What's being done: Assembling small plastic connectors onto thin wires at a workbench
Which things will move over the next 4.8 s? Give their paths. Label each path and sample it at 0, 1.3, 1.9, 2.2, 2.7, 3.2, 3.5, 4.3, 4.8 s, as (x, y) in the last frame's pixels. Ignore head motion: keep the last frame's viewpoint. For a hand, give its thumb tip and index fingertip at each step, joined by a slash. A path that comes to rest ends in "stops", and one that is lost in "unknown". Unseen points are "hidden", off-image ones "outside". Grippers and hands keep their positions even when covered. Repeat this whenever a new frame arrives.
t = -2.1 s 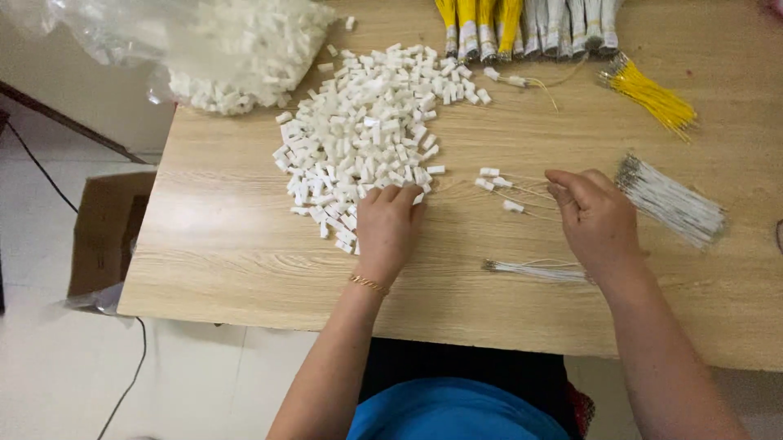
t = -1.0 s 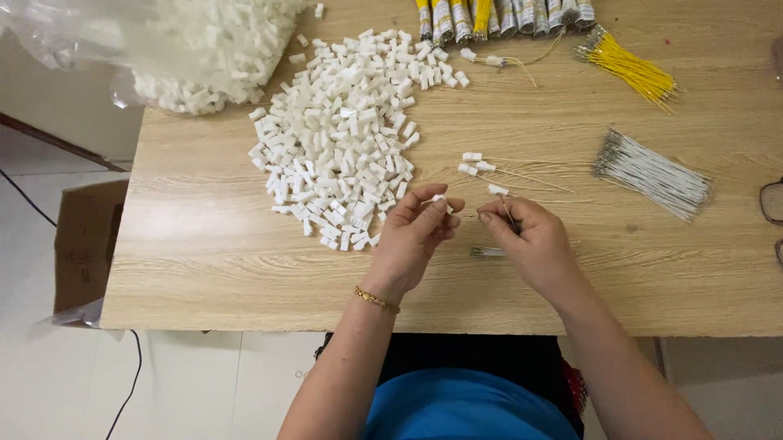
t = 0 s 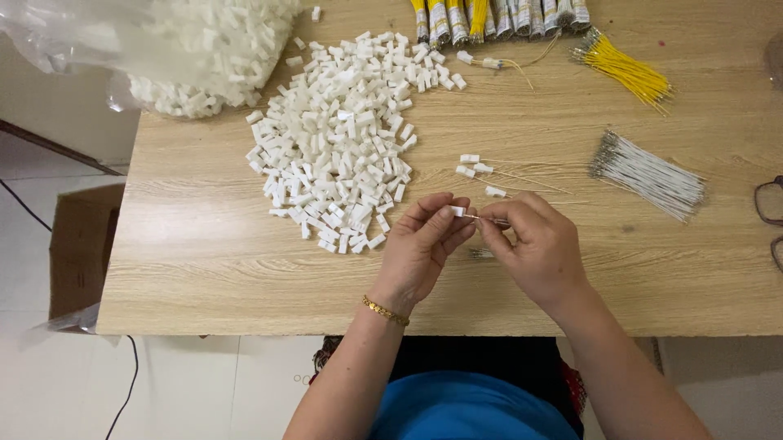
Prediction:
white plastic connector: (456, 211) (465, 217) (463, 181) (466, 175) stops
thin white wire: (475, 218) (478, 219) (480, 182) (507, 189) (507, 189) (507, 189) (507, 189) hidden hidden
thin white wire: (500, 221) hidden hidden hidden (478, 216) (478, 216) (483, 215) (487, 221) (482, 222)
left hand: (448, 210)/(451, 197) (457, 213)/(457, 204) (419, 204)/(414, 181) (402, 209)/(402, 193) (442, 215)/(444, 206) (462, 217)/(464, 210) (452, 216)/(457, 206) (442, 210)/(456, 207) (443, 206)/(454, 210)
right hand: (480, 220)/(481, 216) (479, 217)/(483, 219) (481, 187)/(478, 183) (498, 189)/(503, 168) (479, 217)/(474, 211) (476, 221)/(471, 218) (483, 217)/(481, 213) (484, 223)/(484, 220) (478, 225)/(478, 221)

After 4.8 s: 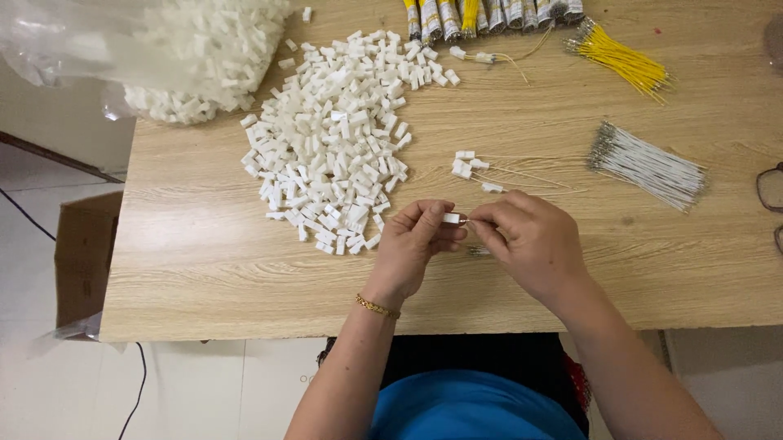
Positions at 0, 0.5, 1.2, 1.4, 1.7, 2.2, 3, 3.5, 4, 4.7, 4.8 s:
white plastic connector: (451, 219) (453, 218) (456, 221) (452, 186) (452, 178) stops
thin white wire: (469, 220) (463, 220) (463, 224) (466, 189) (495, 188) stops
thin white wire: hidden hidden hidden hidden hidden hidden (497, 227) (489, 228) (478, 230) (473, 238) (473, 236)
left hand: (438, 203)/(451, 207) (442, 206)/(451, 208) (447, 208)/(456, 212) (426, 179)/(418, 170) (403, 181)/(388, 163) (406, 189)/(401, 185) (457, 238)/(443, 221) (455, 232)/(453, 218) (449, 233)/(452, 218) stops
right hand: (474, 221)/(474, 217) (468, 221)/(468, 219) (468, 222)/(471, 225) (472, 190)/(476, 190) (483, 211)/(485, 203) (497, 244)/(505, 241) (486, 228)/(486, 221) (480, 226)/(479, 221) (481, 227)/(482, 226) (475, 239)/(476, 235) (476, 236)/(476, 231)

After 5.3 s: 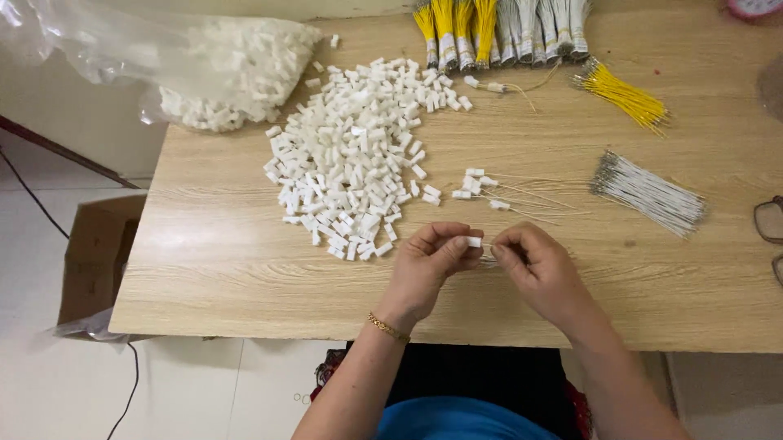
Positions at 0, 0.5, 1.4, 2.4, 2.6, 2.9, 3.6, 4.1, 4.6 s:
small bunch of white wires: (491, 262) (492, 264) (493, 266) (502, 252) (504, 248) (503, 243) (494, 252) (482, 242) (482, 227)
white plastic connector: (472, 242) (468, 243) (474, 184) stops
white plastic connector: (431, 199) (431, 199) (431, 215) (426, 216) (433, 216) (436, 221) (444, 233) (447, 226) (461, 211)
thin white wire: (491, 246) (482, 246) (518, 195) (518, 195) (518, 195) (518, 195) hidden hidden hidden
left hand: (463, 239)/(465, 228) (459, 240)/(462, 232) (435, 241)/(439, 224) (483, 252)/(483, 216) (431, 223)/(435, 208) (430, 225)/(436, 218) (439, 234)/(442, 218) (438, 217)/(437, 212) (452, 205)/(448, 204)
right hand: (496, 247)/(494, 245) (481, 245)/(485, 247) (490, 274)/(507, 270) (488, 266)/(477, 265) (494, 253)/(485, 250) (486, 248)/(481, 247) (474, 256)/(474, 249) (464, 237)/(472, 235) (467, 222)/(474, 216)

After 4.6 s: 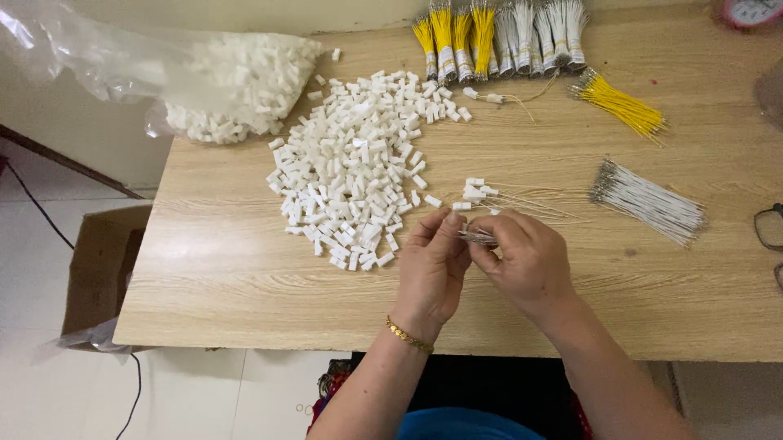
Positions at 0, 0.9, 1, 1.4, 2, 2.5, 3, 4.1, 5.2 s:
small bunch of white wires: (482, 238) (468, 225) (475, 224) (507, 185) (482, 216) (499, 220) (503, 231) (497, 221) (505, 220)
white plastic connector: (461, 222) (446, 223) (451, 220) (470, 208) stops
white plastic connector: (433, 200) (433, 200) (433, 200) hidden hidden hidden (454, 221) (454, 214) (469, 221)
left hand: (452, 216)/(448, 215) (455, 217)/(447, 216) (468, 213)/(457, 212) (438, 202)/(439, 197) (451, 215)/(458, 200) (462, 220)/(466, 215) (445, 215)/(448, 204) (448, 215)/(441, 208) (464, 218)/(463, 204)
right hand: (467, 233)/(474, 228) (470, 233)/(478, 225) (475, 230)/(484, 228) (505, 186)/(500, 184) (485, 217)/(476, 220) (483, 222)/(482, 223) (479, 232)/(485, 230) (478, 225)/(482, 227) (494, 223)/(497, 227)

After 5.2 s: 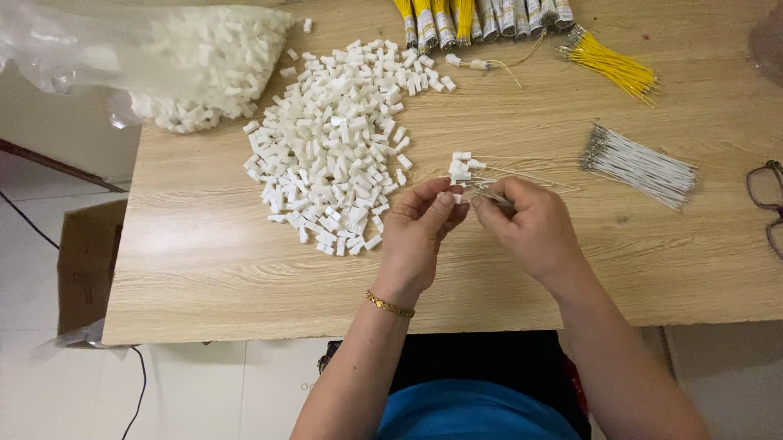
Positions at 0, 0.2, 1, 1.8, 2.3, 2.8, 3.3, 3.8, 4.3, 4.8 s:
small bunch of white wires: (493, 197) (495, 205) (495, 203) (480, 198) (490, 190) (516, 180) (561, 186) (524, 181) (479, 201) (498, 202)
white plastic connector: (456, 199) (453, 203) (451, 200) (458, 193) (457, 190) (462, 184) (461, 199) stops
left hand: (451, 197)/(449, 182) (447, 197)/(447, 183) (443, 198)/(443, 182) (451, 200)/(449, 188) (449, 195)/(447, 183) (454, 189)/(451, 179) (420, 172)/(414, 155) (410, 170)/(409, 170) (458, 200)/(459, 191) (459, 202)/(461, 202)
right hand: (482, 201)/(485, 204) (476, 215)/(480, 214) (479, 210)/(483, 214) (461, 198)/(470, 200) (467, 192)/(468, 197) (501, 180)/(490, 188) (548, 186)/(532, 193) (522, 181)/(502, 179) (476, 203)/(471, 208) (477, 207)/(478, 203)

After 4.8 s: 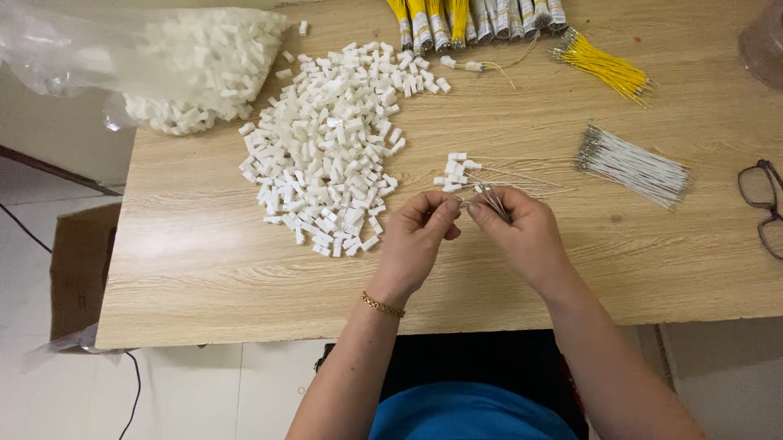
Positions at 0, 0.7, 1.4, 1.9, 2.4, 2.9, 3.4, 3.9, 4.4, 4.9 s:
small bunch of white wires: (493, 202) (506, 203) (502, 206) (493, 209) (496, 204) (488, 210) (577, 167) (499, 209) stops
white plastic connector: hidden (446, 200) (445, 207) (455, 207) (456, 207) (465, 207) (455, 209) (455, 209) (455, 209) hidden
left hand: (454, 202)/(456, 202) (449, 205)/(448, 191) (450, 213)/(440, 188) (444, 208)/(441, 186) (448, 207)/(444, 186) (457, 208)/(457, 197) (436, 187)/(448, 167) (410, 196)/(412, 194) (440, 216)/(438, 192) (441, 215)/(448, 195)
right hand: (473, 207)/(473, 203) (483, 209)/(485, 204) (477, 205)/(477, 199) (477, 214)/(475, 203) (477, 207)/(476, 203) (478, 212)/(479, 212) (556, 162)/(547, 155) (479, 203)/(478, 200) (472, 214)/(473, 208) (480, 211)/(480, 206)

